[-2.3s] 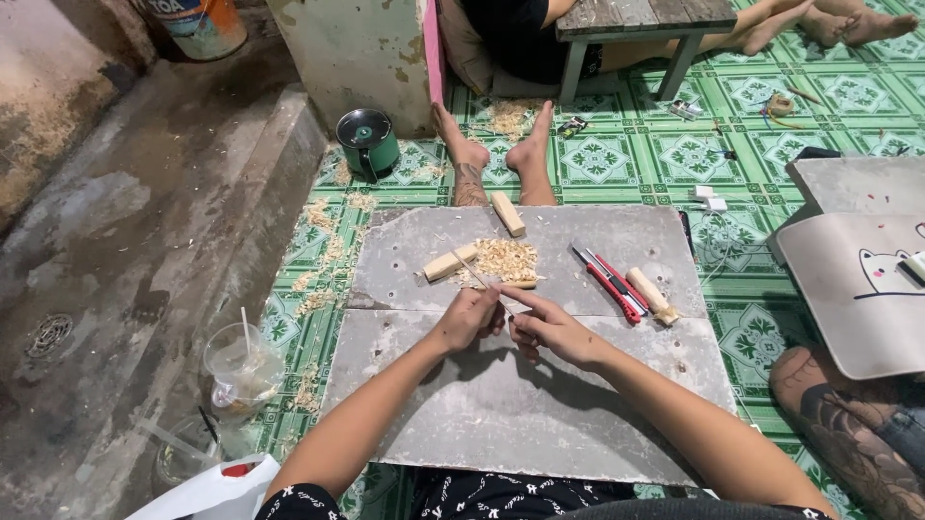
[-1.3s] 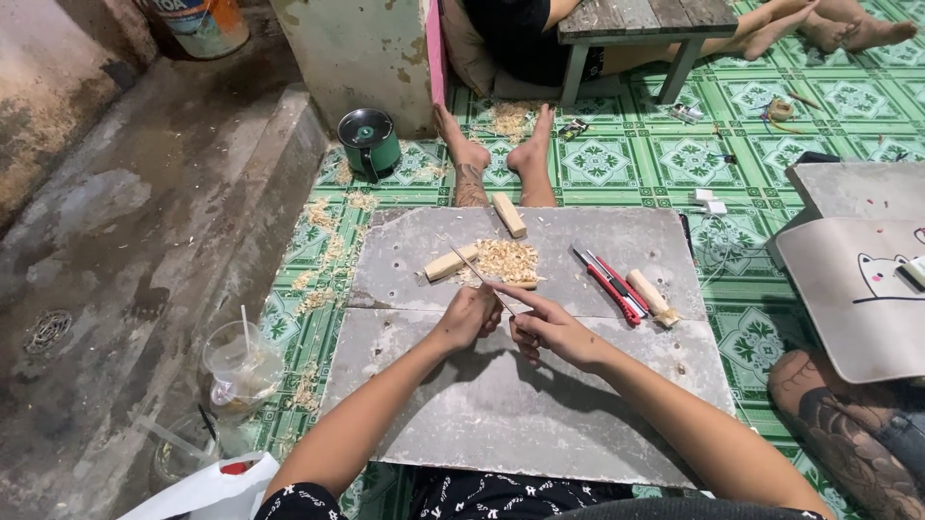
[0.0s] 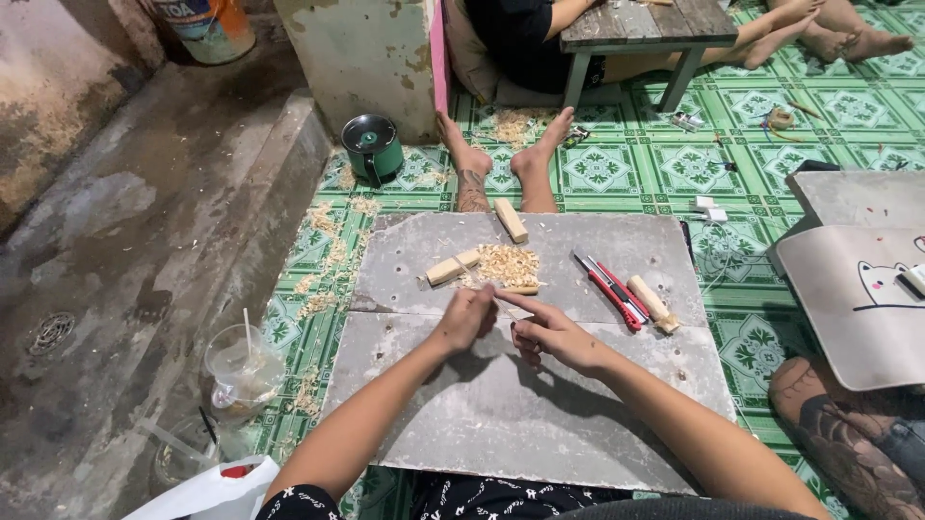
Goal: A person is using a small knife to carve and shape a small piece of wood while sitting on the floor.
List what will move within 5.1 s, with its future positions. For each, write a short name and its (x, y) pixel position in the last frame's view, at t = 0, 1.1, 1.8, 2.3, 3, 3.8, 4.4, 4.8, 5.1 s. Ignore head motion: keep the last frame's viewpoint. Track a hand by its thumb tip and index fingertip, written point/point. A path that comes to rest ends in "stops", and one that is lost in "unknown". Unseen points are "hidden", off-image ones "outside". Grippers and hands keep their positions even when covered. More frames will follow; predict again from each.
flat dark metal file: (484, 286) (483, 292) (508, 264) (502, 269) (492, 282) (489, 283) (494, 279) (489, 284) (491, 287)
left hand: (492, 282)/(480, 325) (516, 302)/(503, 349) (494, 290)/(485, 323) (486, 284)/(491, 312) (480, 279)/(489, 300) (487, 295)/(492, 316) (494, 295)/(494, 316) (488, 297)/(489, 313) (500, 305)/(500, 322)
right hand: (518, 325)/(494, 291) (521, 327)/(493, 292) (535, 306)/(519, 264) (530, 311)/(513, 267) (522, 322)/(501, 284) (531, 318)/(506, 286) (538, 308)/(510, 279) (540, 313)/(505, 288) (543, 312)/(507, 289)

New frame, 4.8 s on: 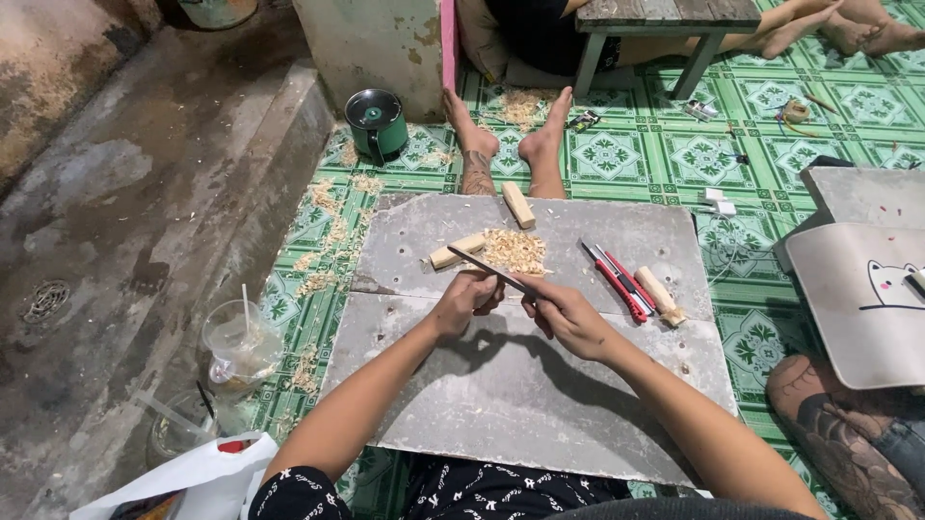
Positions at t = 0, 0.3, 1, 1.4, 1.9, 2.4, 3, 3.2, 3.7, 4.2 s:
left hand: (492, 284)/(493, 299) (504, 292)/(503, 309) (485, 266)/(493, 287) (492, 276)/(498, 295) (507, 287)/(506, 308) (519, 297)/(514, 321) (500, 284)/(498, 299) (486, 269)/(492, 287) (498, 272)/(504, 292) (523, 296)/(519, 312)

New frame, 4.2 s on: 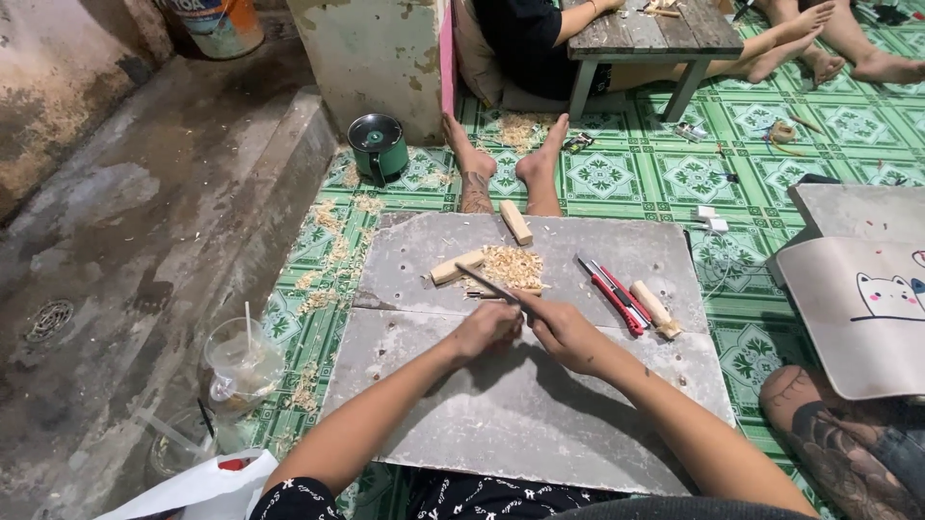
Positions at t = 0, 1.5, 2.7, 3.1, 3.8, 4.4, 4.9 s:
flat dark metal file: (497, 289) (500, 284) (512, 266) (514, 267) (504, 276) stops
left hand: (522, 312)/(518, 327) (496, 292)/(503, 314) (506, 292)/(517, 285) (506, 295)/(518, 285) (510, 297)/(518, 281) (520, 310)/(527, 295) (509, 296)/(510, 277)
right hand: (537, 318)/(510, 284) (542, 315)/(517, 281) (553, 299)/(527, 268) (554, 298)/(529, 268) (544, 304)/(520, 275) (538, 307)/(513, 283) (542, 306)/(519, 284)

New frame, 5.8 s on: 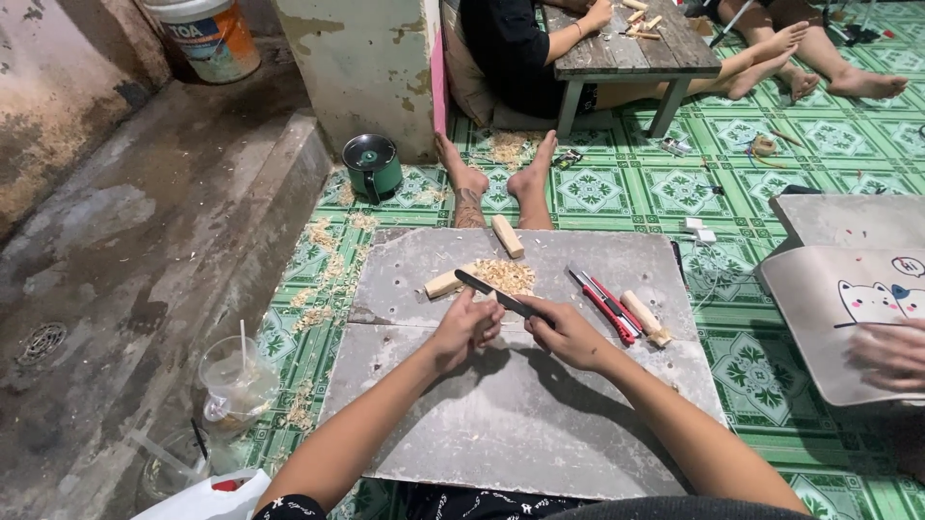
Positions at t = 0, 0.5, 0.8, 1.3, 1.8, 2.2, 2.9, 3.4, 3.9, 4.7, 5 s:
flat dark metal file: (497, 295) (496, 297) (499, 291) (491, 295) (529, 262) (504, 284) (499, 285) (495, 289) stops
small carved wood piece: (488, 299) (493, 304) (467, 286) (482, 308) (472, 302) (482, 300) (486, 300) (492, 302) (497, 313) (493, 312) (481, 301)
left hand: (495, 305)/(487, 291) (497, 309)/(489, 288) (478, 289)/(471, 274) (514, 318)/(510, 308) (495, 308)/(504, 300) (487, 305)/(503, 299) (498, 303)/(503, 308) (505, 307)/(501, 318) (508, 314)/(506, 330) (507, 319)/(500, 331) (493, 302)/(486, 317)
right hand: (536, 317)/(510, 298) (535, 320)/(508, 301) (534, 316)/(508, 296) (520, 328)/(499, 310) (545, 304)/(530, 284) (535, 305)/(518, 301) (529, 307)/(512, 297) stops

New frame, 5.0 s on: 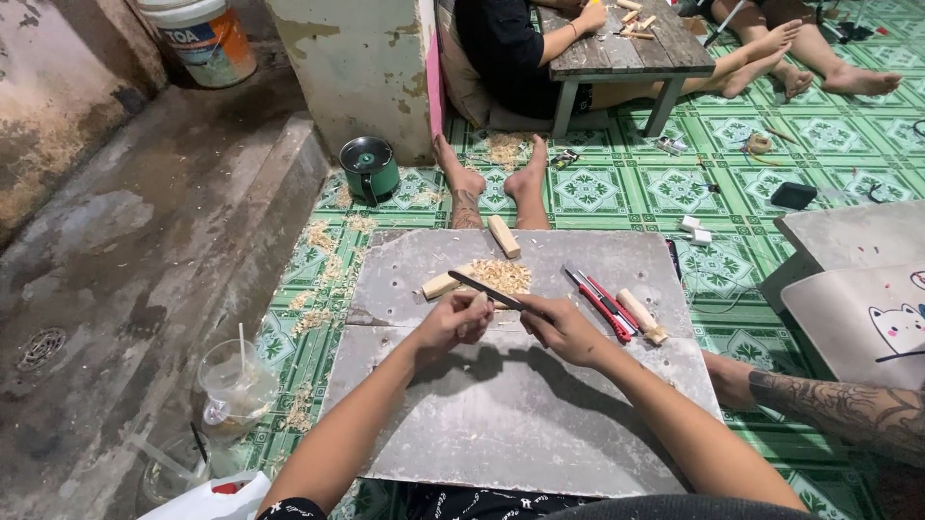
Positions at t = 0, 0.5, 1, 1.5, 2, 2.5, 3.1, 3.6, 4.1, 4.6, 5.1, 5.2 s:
flat dark metal file: (488, 292) (486, 298) (488, 291) (488, 295) (486, 296) (510, 269) (508, 270) (507, 273) (502, 280) (497, 285) stops
small carved wood piece: (478, 302) (492, 315) (482, 304) (489, 312) (494, 315) (484, 300) (476, 291) (480, 294) (483, 296) (477, 290) (489, 301) (489, 300)
left hand: (490, 302)/(483, 317) (504, 320)/(496, 329) (492, 308)/(491, 315) (500, 316)/(496, 326) (508, 319)/(507, 328) (495, 302)/(500, 287) (478, 290)/(489, 276) (491, 296)/(500, 280) (493, 303)/(501, 284) (487, 297)/(491, 277) (496, 311)/(501, 293) (498, 309)/(503, 291)
right hand: (529, 312)/(504, 297) (526, 315)/(502, 299) (531, 313)/(504, 297) (531, 315)/(503, 298) (528, 315)/(503, 304) (541, 295)/(521, 283) (539, 294)/(521, 282) (536, 298)/(521, 284) (532, 302)/(516, 291) (529, 305)/(511, 295) stops

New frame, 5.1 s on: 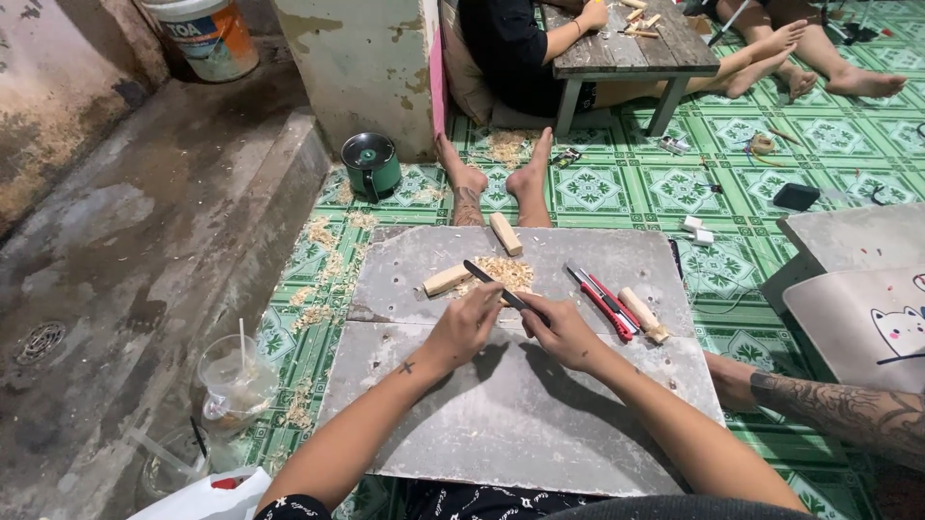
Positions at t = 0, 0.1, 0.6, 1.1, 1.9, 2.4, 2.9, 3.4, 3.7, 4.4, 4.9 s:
small carved wood piece: (490, 300) (491, 300) (485, 294) (480, 290) (483, 291) (491, 294) (471, 287) (473, 291) (483, 297) stops
left hand: (498, 311)/(502, 293) (500, 309)/(504, 290) (491, 303)/(497, 288) (485, 302)/(489, 287) (490, 301)/(492, 292) (498, 304)/(502, 290) (483, 289)/(488, 274) (493, 293)/(496, 279) (500, 304)/(503, 288) (491, 301)/(481, 278) (497, 303)/(494, 288)

